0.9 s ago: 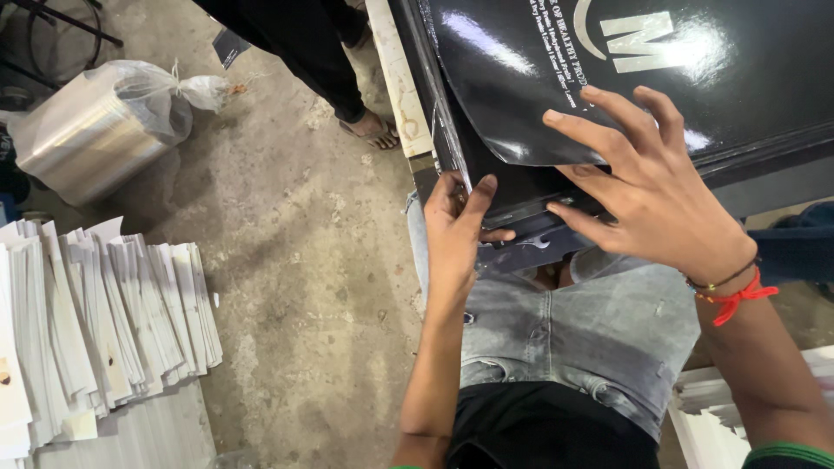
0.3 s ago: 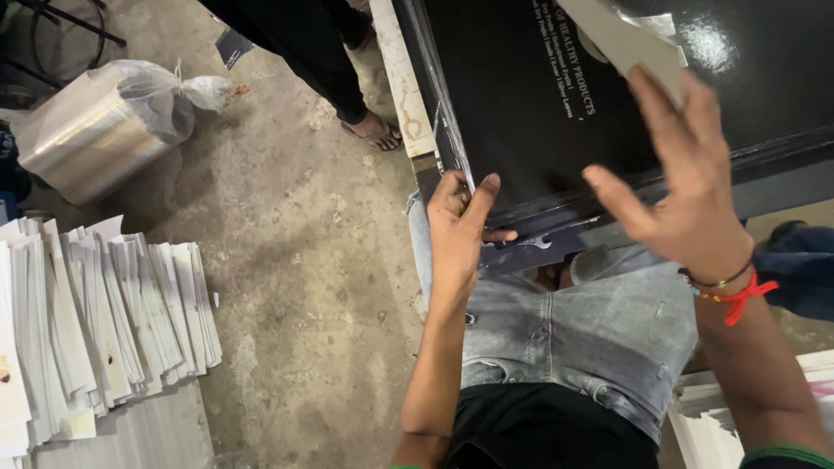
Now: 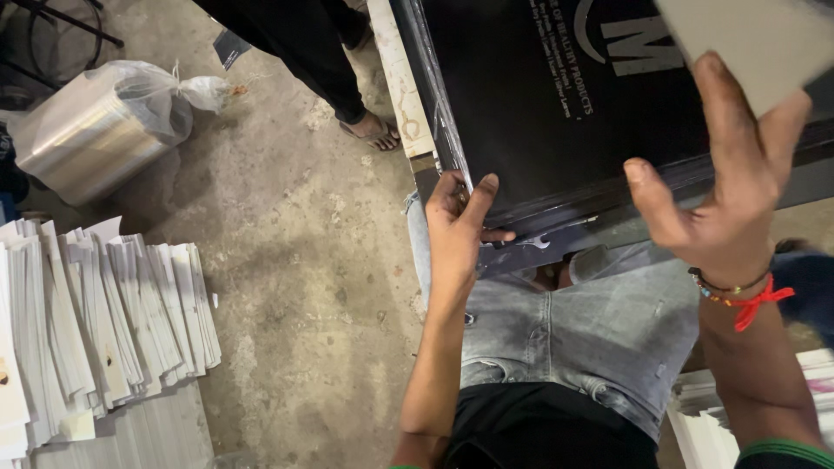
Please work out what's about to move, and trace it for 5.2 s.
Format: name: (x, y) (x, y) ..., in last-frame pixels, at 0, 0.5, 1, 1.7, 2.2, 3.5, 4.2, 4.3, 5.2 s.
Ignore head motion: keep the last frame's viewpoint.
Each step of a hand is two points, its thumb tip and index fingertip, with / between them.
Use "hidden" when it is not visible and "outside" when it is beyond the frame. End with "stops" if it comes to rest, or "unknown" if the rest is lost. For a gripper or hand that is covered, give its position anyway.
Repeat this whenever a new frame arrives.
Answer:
glossy black printed sheet: (756, 39) (521, 16) hidden hidden hidden hidden hidden hidden hidden
glossy black printed sheet: (619, 78) (630, 81) (641, 40) (625, 41) (626, 37) (617, 58) (617, 58) hidden hidden
glossy black printed sheet: hidden hidden (547, 149) (547, 149) (547, 149) (682, 127) (654, 87) (647, 81) (714, 45)
left hand: (491, 176)/(486, 189) (497, 168)/(487, 181) (466, 164)/(485, 181) (482, 177)/(487, 178) (484, 180)/(486, 181) (478, 179)/(480, 187) (480, 181)/(480, 192) (481, 178)/(481, 192) (486, 177)/(484, 193)
right hand: (633, 170)/(695, 69) (576, 202)/(568, 156) (640, 109)/(642, 98) (586, 124)/(542, 105) (557, 125)/(534, 96) (540, 180)/(554, 165) (541, 181)/(538, 143) (534, 170)/(528, 129) (761, 46)/(766, 38)

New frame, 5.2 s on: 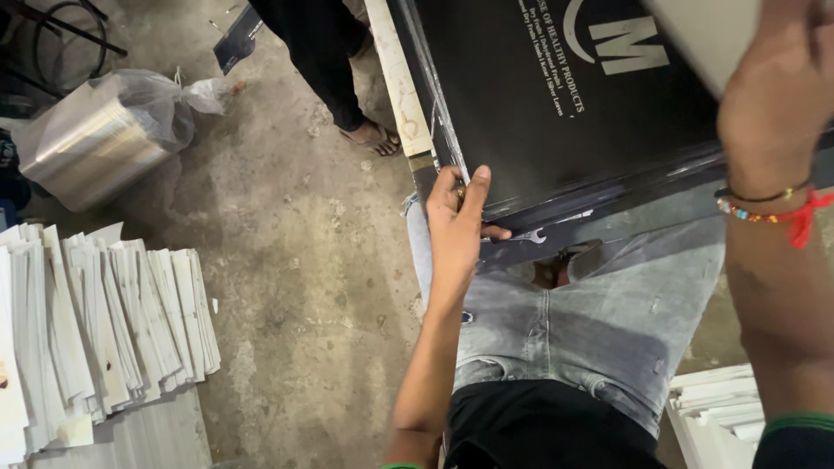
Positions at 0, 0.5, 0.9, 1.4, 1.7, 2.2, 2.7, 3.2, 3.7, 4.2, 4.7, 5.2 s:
glossy black printed sheet: (710, 33) (623, 47) (621, 41) (612, 41) (612, 41) hidden hidden hidden hidden hidden hidden hidden
glossy black printed sheet: (612, 85) (612, 85) (612, 85) (694, 104) (640, 75) (646, 54) (661, 13) (634, 33) (592, 29) (592, 29) hidden hidden
glossy black printed sheet: hidden hidden hidden hidden (503, 164) (503, 164) (503, 164) (503, 164) (676, 106) (669, 91) (615, 57) (592, 47)
left hand: (482, 169)/(481, 185) (484, 171)/(486, 180) (487, 177)/(487, 173) (475, 164)/(480, 179) (472, 180)/(477, 177) (472, 178)/(473, 155) (474, 178)/(470, 152) (482, 168)/(472, 149) (492, 161)/(488, 142) (494, 153)/(492, 159) (481, 158)/(489, 161) (485, 158)/(485, 165)
right hand: (758, 32)/(763, 25) (522, 106)/(480, 72) (497, 144)/(491, 89) (547, 159)/(536, 132) (548, 145)/(561, 140) (546, 156)/(562, 144) (658, 22)/(675, 20) (547, 104)/(507, 82) (520, 175)/(522, 123) (541, 182)/(540, 128) (553, 161)/(532, 125) (649, 64)/(599, 19)

